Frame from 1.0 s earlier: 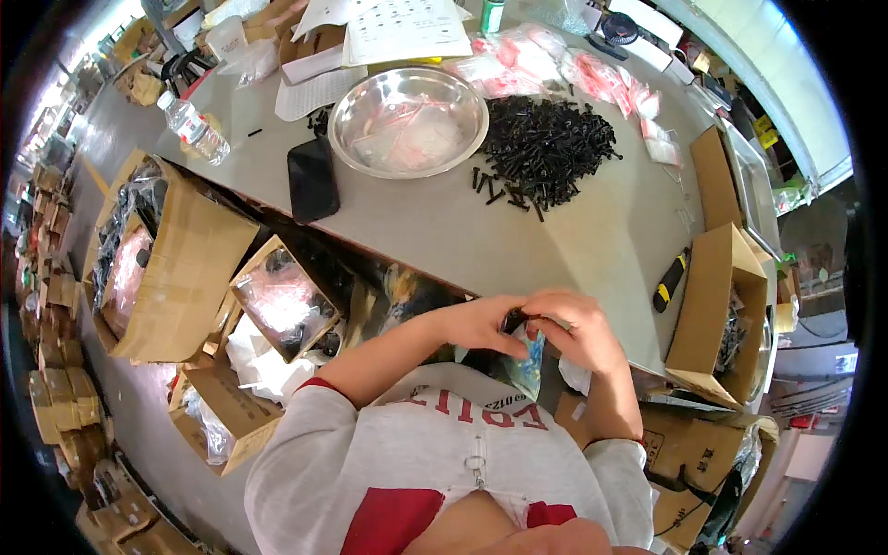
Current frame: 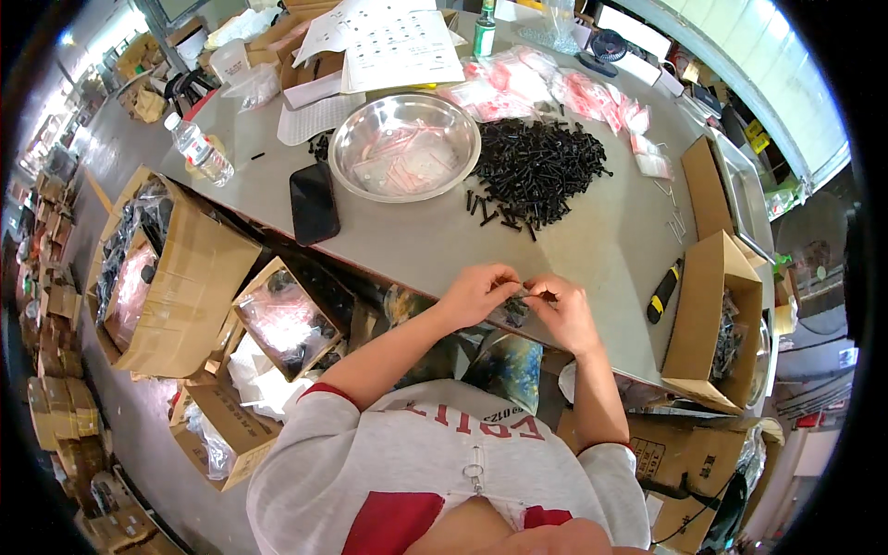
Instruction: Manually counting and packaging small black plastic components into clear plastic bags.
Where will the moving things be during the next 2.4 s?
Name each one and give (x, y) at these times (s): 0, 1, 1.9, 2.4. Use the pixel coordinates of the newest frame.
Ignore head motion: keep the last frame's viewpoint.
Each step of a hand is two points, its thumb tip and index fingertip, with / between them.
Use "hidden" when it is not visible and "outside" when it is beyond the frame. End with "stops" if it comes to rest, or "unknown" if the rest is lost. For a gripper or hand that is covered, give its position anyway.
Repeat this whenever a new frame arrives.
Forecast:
small clear bag filled with black parts: (515, 309) (586, 302) (540, 296) hidden
empty clear zip bag with red strip: hidden hidden (492, 245) (507, 302)
left hand: (516, 287)/(515, 284) (506, 232)/(502, 228) (494, 237)/(486, 243) (504, 298)/(494, 300)
right hand: (531, 300)/(536, 294) (617, 303)/(618, 302) (535, 293)/(539, 287) (510, 311)/(516, 292)

